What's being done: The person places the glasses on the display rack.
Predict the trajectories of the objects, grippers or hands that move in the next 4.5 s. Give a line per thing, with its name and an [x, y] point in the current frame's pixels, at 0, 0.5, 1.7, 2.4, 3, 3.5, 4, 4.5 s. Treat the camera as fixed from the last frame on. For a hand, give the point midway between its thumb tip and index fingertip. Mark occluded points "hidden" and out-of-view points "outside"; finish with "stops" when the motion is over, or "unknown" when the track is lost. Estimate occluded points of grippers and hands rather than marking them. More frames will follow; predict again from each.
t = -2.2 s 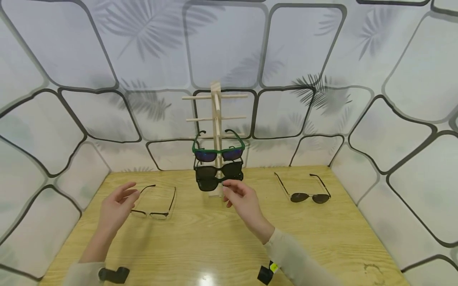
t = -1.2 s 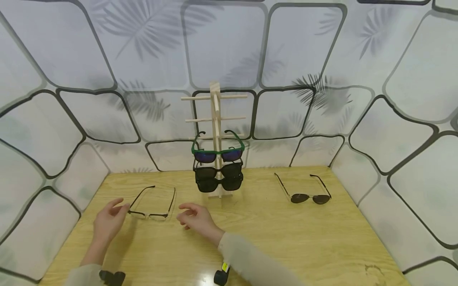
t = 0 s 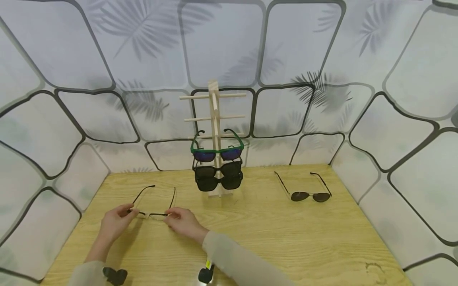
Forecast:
clear-lens half-rim eyeglasses: [149, 213] [148, 213] [144, 199] [142, 187] [148, 177] [154, 169] [168, 160] [180, 156]
left hand: [137, 206] [136, 206] [128, 194] [121, 182] [123, 172] [129, 166] [142, 155] [155, 150]
right hand: [164, 216] [163, 214] [163, 192] [163, 178] [172, 166] [180, 157] [196, 148] [209, 146]

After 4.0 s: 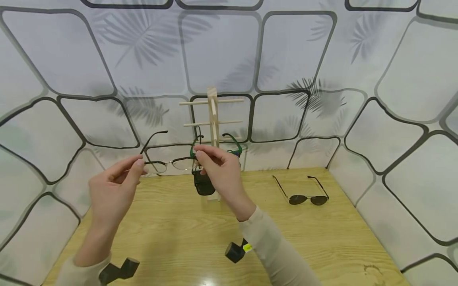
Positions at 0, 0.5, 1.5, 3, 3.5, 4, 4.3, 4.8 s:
clear-lens half-rim eyeglasses: [169, 162] [181, 158] [209, 143] [215, 137] stops
left hand: [143, 159] [156, 153] [184, 141] [193, 132] [194, 132] [193, 132] [193, 130] [188, 145]
right hand: [196, 151] [209, 149] [234, 134] [238, 128] [238, 128] [238, 128] [238, 128] [251, 135]

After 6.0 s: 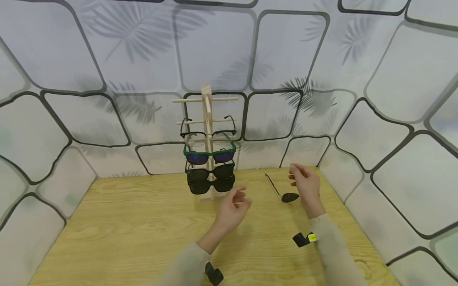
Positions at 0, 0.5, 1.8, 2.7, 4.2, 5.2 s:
dark aviator sunglasses: [296, 195] [296, 195] [299, 193] [299, 194] [297, 184] [292, 175]
left hand: [249, 193] [272, 198] [288, 197] [286, 198] [278, 183] [270, 172]
right hand: [290, 165] [314, 175] [318, 190] [317, 191] [315, 179] [308, 169]

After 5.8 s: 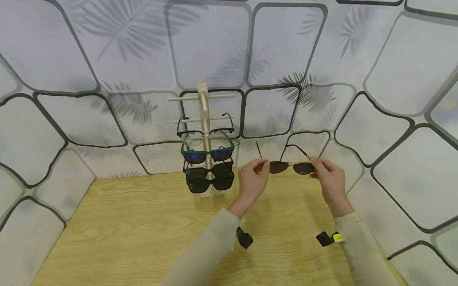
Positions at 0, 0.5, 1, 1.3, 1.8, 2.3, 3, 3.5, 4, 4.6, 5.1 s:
dark aviator sunglasses: [291, 165] [290, 156] [290, 145] [289, 138] [288, 129] [277, 119] [242, 110] [227, 110] [219, 109] [206, 105] [206, 107]
left hand: [269, 162] [268, 152] [266, 141] [264, 135] [260, 124] [246, 114] [210, 105] [194, 105] [184, 103] [174, 100] [174, 102]
right hand: [308, 157] [309, 147] [312, 136] [311, 131] [311, 120] [300, 108] [267, 99] [252, 98] [245, 97] [234, 99] [232, 99]

